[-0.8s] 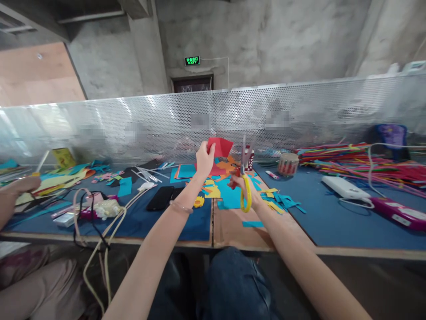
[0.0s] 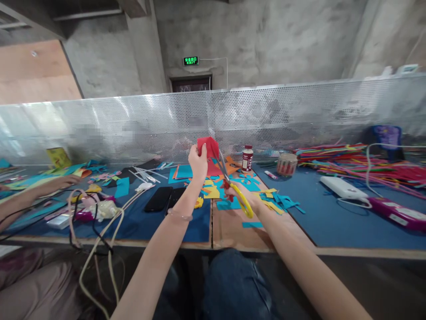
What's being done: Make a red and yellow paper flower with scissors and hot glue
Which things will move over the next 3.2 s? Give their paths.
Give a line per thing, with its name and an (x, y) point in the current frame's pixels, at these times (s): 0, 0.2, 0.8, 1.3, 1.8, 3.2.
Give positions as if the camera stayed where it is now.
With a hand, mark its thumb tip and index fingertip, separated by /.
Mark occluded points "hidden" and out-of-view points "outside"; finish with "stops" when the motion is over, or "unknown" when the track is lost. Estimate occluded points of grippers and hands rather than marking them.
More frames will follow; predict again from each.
scissors with yellow and red handles: (229, 182) (231, 181) (239, 178) (242, 177) stops
red paper piece: (208, 148) (209, 148) (229, 161) (234, 164) (235, 165) (236, 167)
left hand: (205, 144)/(205, 149) (205, 144)/(205, 148) (228, 157)/(226, 161) (233, 160)/(231, 164) stops
right hand: (226, 191)/(224, 189) (226, 189)/(224, 188) (231, 183)/(231, 182) (234, 180)/(235, 182) (234, 179)/(235, 182) (235, 179)/(237, 185)

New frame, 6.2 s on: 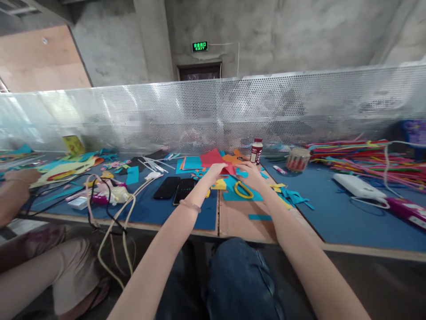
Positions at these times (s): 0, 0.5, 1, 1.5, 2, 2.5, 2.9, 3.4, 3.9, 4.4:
red paper piece: (228, 170) (225, 178) (227, 181) stops
small red paper piece: (232, 160) (242, 163) (234, 167) (234, 169) (229, 169) (235, 169) (237, 174) (235, 170) stops
left hand: (229, 165)/(231, 167) (229, 166)/(225, 176) (234, 166)/(231, 170) (232, 163)/(234, 168) (232, 161)/(234, 167) (237, 167)/(231, 173) (241, 171)/(236, 177) unknown
right hand: (239, 175)/(235, 166) (243, 165)/(240, 165) (239, 166)/(238, 164) (241, 167)/(238, 163) (234, 173)/(229, 169) (240, 168)/(238, 167) stops

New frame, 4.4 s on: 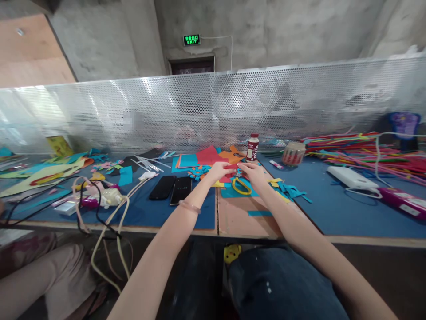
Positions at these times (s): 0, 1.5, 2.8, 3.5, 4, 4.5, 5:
left hand: (237, 170)/(235, 170) (239, 171)/(237, 172) (239, 171)/(236, 171) (236, 166)/(235, 168) (228, 156)/(227, 160) (231, 165)/(228, 165) (229, 163)/(228, 154)
right hand: (240, 165)/(239, 165) (242, 164)/(241, 164) (240, 164)/(238, 166) (232, 171)/(233, 174) (232, 169)/(232, 175) (236, 168)/(235, 171) (242, 164)/(237, 159)

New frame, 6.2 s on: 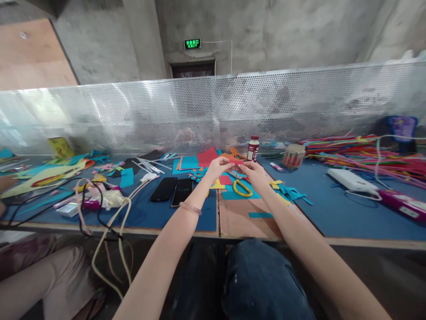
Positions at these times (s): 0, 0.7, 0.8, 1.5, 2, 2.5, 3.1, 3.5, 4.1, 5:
scissors with yellow and red handles: (240, 184) (240, 184) (240, 184) (240, 184) (240, 184) (240, 184) (240, 184) (240, 184) (238, 184) (244, 162)
small red paper piece: (236, 163) (237, 164) (237, 164) (235, 164) (235, 164) (235, 167) (234, 167) (233, 164) (234, 169) (251, 161)
left hand: (234, 164)/(232, 161) (235, 166)/(233, 164) (236, 167)/(233, 164) (236, 168)/(233, 166) (233, 163)/(234, 166) (236, 169)/(235, 170) (233, 172)/(232, 171) (233, 169)/(231, 168) (235, 174)/(230, 173) (247, 166)/(246, 164)
right hand: (240, 165)/(241, 165) (238, 167)/(237, 167) (238, 168)/(237, 169) (238, 169)/(236, 172) (238, 169)/(236, 171) (239, 167)/(242, 157) (239, 169)/(240, 158) (241, 168)/(242, 164) (239, 184)/(246, 175) (242, 166)/(245, 158)

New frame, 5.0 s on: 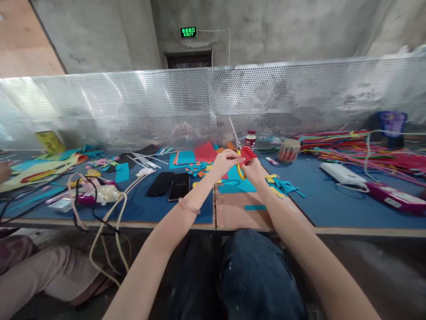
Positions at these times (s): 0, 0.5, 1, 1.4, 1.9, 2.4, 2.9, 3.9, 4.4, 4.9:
scissors with yellow and red handles: (240, 156) (260, 153) (245, 158) (233, 164) stops
small red paper piece: (248, 155) (240, 144) (221, 138) (214, 136) (224, 139) stops
left hand: (244, 160)/(243, 158) (239, 149)/(238, 149) (218, 142)/(217, 142) (212, 139)/(212, 140) (221, 143)/(219, 140) stops
right hand: (238, 160)/(242, 152) (249, 152)/(259, 145) (236, 160)/(238, 164) (230, 169)/(232, 172) (231, 168)/(233, 172) stops

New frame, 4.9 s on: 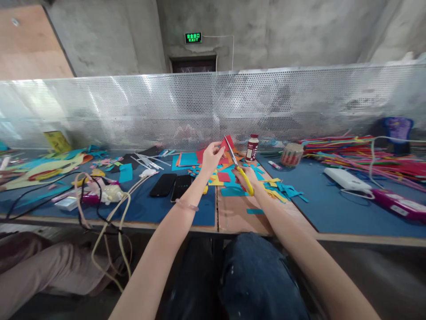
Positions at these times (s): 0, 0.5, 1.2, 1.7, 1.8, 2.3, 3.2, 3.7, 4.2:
scissors with yellow and red handles: (238, 167) (241, 166) (247, 179) (266, 185) stops
small red paper piece: (227, 143) (219, 143) (215, 147) (227, 165) (227, 165) (226, 165) (229, 167) (233, 161) (230, 161)
left hand: (225, 147)/(224, 144) (219, 144)/(218, 142) (212, 146)/(214, 147) (227, 163)/(228, 165) (227, 163)/(227, 167) (225, 158)/(225, 168) (229, 164)/(230, 162) (231, 157)/(233, 159) (231, 158)/(232, 159)
right hand: (233, 170)/(236, 179) (237, 167)/(239, 175) (246, 173)/(249, 172) (234, 166)/(231, 161) (234, 167)/(230, 163) (233, 168)/(229, 168) (233, 167)/(233, 170) (239, 163)/(235, 161) (230, 169)/(232, 158)

